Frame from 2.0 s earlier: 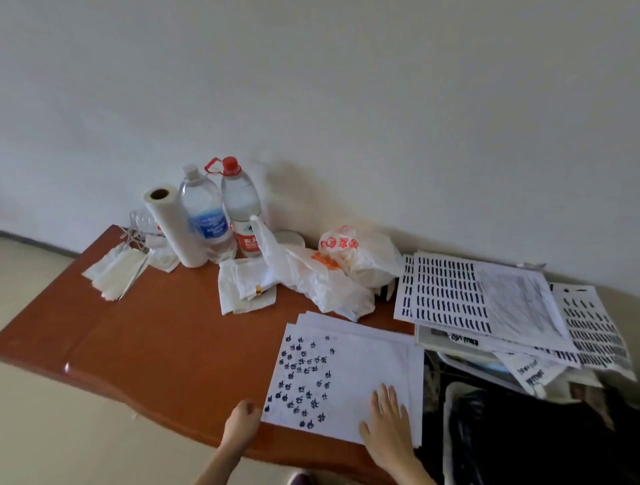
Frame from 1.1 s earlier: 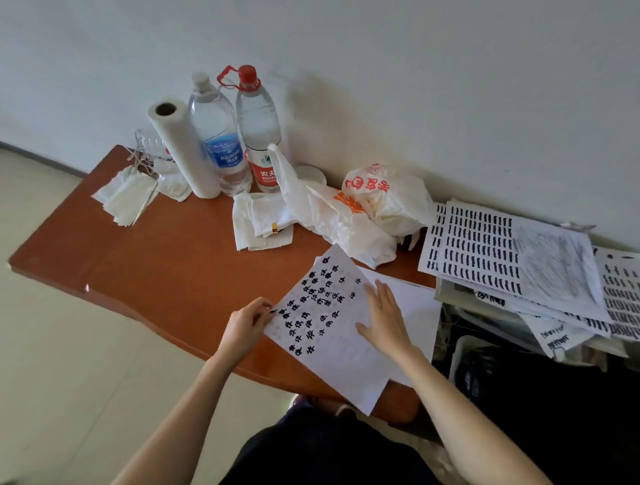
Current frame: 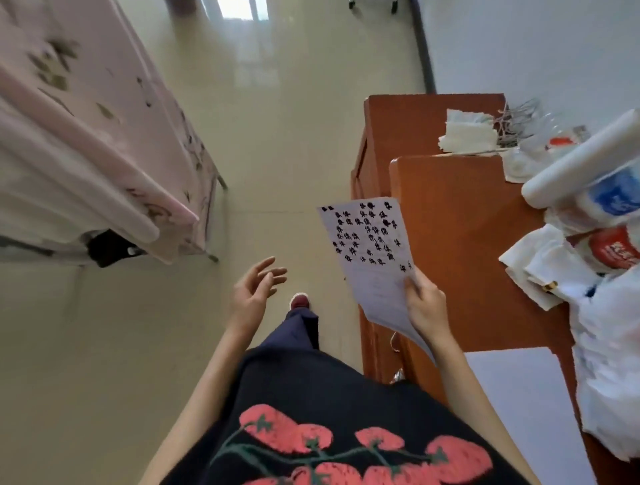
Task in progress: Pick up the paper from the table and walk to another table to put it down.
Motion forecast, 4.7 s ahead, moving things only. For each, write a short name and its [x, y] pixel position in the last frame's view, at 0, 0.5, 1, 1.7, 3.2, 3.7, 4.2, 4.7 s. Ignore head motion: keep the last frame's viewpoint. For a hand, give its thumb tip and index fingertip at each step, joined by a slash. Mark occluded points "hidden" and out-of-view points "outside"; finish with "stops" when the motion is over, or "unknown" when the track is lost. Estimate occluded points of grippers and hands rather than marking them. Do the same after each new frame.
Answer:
white paper with handwritten characters: [378, 268] [351, 148] [297, 0] outside outside outside outside outside
left hand: [268, 275]/[276, 260] [241, 91]/[248, 79] [222, 17]/[225, 9] outside outside outside outside outside
right hand: [404, 274]/[401, 259] [366, 145]/[363, 139] outside outside outside outside outside outside

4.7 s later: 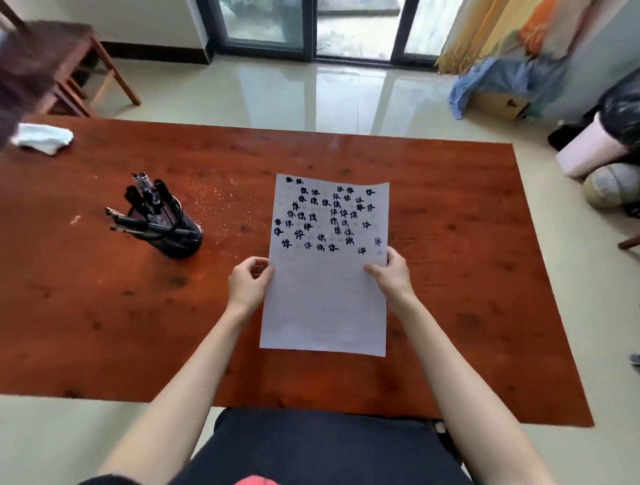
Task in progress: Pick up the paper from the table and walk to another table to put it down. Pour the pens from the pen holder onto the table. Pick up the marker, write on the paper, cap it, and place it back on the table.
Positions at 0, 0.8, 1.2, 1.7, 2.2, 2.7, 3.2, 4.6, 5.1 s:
black mesh pen holder: [168, 229] [168, 229] [168, 229] [168, 229] [135, 241] [121, 215] [90, 211] [108, 192] [108, 192]
black marker: hidden hidden hidden hidden hidden hidden [164, 283] [146, 269] [221, 272]
bunch of black markers and gel pens: [146, 208] [146, 208] [146, 208] [162, 208] [184, 222] [190, 244] [221, 224] stops
left hand: [271, 267]/[272, 266] [301, 312]/[296, 300] [268, 290]/[270, 268] [166, 248]/[136, 218] [133, 256]/[129, 204] [101, 233]/[106, 193] [94, 228]/[56, 196] [101, 268]/[106, 253] [188, 266]/[199, 246]
right hand: [366, 266]/[367, 251] [324, 298]/[333, 292] [324, 319]/[327, 288] [190, 241]/[182, 212] [151, 270]/[147, 252] [219, 289]/[200, 283] [239, 277]/[227, 269] [149, 275]/[160, 262] [220, 272]/[215, 271]

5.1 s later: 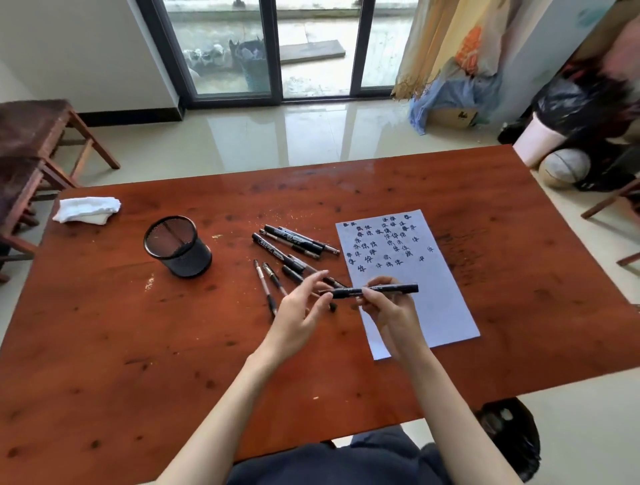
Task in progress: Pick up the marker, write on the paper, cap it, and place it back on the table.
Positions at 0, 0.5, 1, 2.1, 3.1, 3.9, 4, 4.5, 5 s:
black marker: [370, 290] [456, 277] [480, 274] [440, 294] [403, 272] [396, 279] stops
left hand: [329, 293]/[331, 274] [431, 297]/[425, 296] [453, 293]/[433, 296] [364, 318]/[367, 300] [369, 312]/[369, 298] [364, 313]/[372, 302] stops
right hand: [361, 293]/[367, 290] [452, 256]/[471, 266] [473, 245]/[501, 270] [423, 297]/[420, 282] [378, 268]/[381, 265] [372, 276]/[375, 282] stops

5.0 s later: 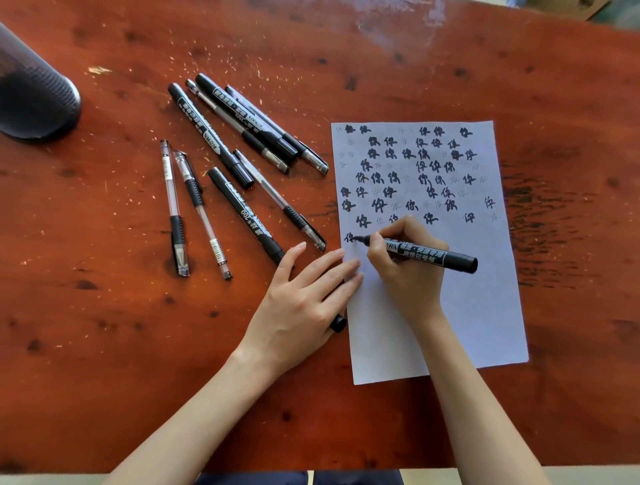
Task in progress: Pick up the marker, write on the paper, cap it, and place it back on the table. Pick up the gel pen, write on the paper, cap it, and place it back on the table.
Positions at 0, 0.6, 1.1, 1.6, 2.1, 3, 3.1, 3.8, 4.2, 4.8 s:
black marker: [416, 252] [473, 232] outside outside [588, 324] [456, 272] [457, 279] [552, 233] stops
clear gel pen with black grip: [174, 208] [174, 208] [174, 208] [174, 208] [174, 208] [174, 208] [174, 208] [174, 208] [172, 199] [197, 172]
black marker cap: [338, 323] [356, 300] [478, 318] [501, 328] hidden hidden hidden hidden hidden hidden
left hand: [331, 292]/[353, 271] [348, 297]/[371, 272] [528, 315]/[520, 331] [540, 349]/[538, 322] [555, 370]/[526, 382] [476, 261]/[434, 219] [492, 266]/[452, 230] [328, 297]/[344, 295] [179, 245]/[169, 244] [181, 233]/[179, 232]
right hand: [376, 232]/[377, 243] [437, 203]/[449, 209] outside outside outside [550, 321]/[524, 312] [510, 349]/[491, 327] [567, 276]/[575, 266] [533, 283]/[525, 263] [415, 299]/[398, 282]

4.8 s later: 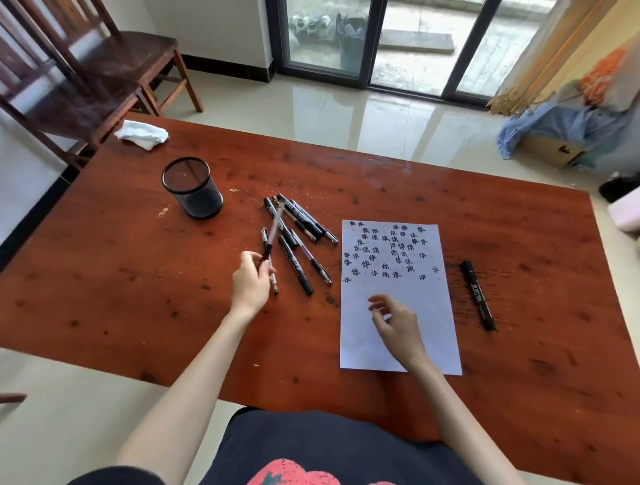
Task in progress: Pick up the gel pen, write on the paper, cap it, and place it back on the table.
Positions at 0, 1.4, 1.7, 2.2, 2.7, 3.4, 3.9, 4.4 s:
clear gel pen with black grip: [272, 237] [490, 296] [427, 288] [399, 276] [397, 281] [388, 279] stops
left hand: [263, 260]/[262, 260] [361, 305]/[343, 329] [382, 290]/[374, 299] [359, 312]/[363, 297] [355, 313]/[363, 295] [349, 315]/[359, 297] stops
right hand: [376, 312]/[368, 302] [504, 260]/[509, 301] [450, 275]/[421, 280] [402, 274]/[388, 261] [372, 272]/[381, 278] [370, 268]/[376, 280] stops

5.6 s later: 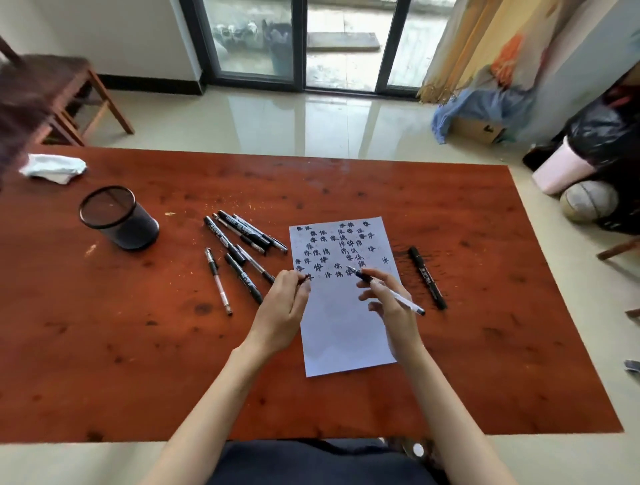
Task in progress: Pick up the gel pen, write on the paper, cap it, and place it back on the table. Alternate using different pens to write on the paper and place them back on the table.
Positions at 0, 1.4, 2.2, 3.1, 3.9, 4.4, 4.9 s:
clear gel pen with black grip: [387, 291] [391, 324] [308, 309] [122, 297] [132, 308] stops
clear gel pen with black grip: [218, 281] [218, 281] [218, 281] [211, 276] [347, 285] [368, 290] [383, 264]
left hand: [310, 281]/[310, 292] [361, 328]/[369, 343] [297, 335]/[302, 323] [125, 318]/[110, 319] [318, 303]/[313, 306] [340, 313]/[338, 337] [318, 308]/[305, 330]
right hand: [368, 282]/[360, 274] [451, 275]/[447, 303] [330, 259]/[311, 289] [218, 291]/[220, 289] [360, 263]/[360, 277] [367, 258]/[382, 289] [394, 242]/[368, 250]

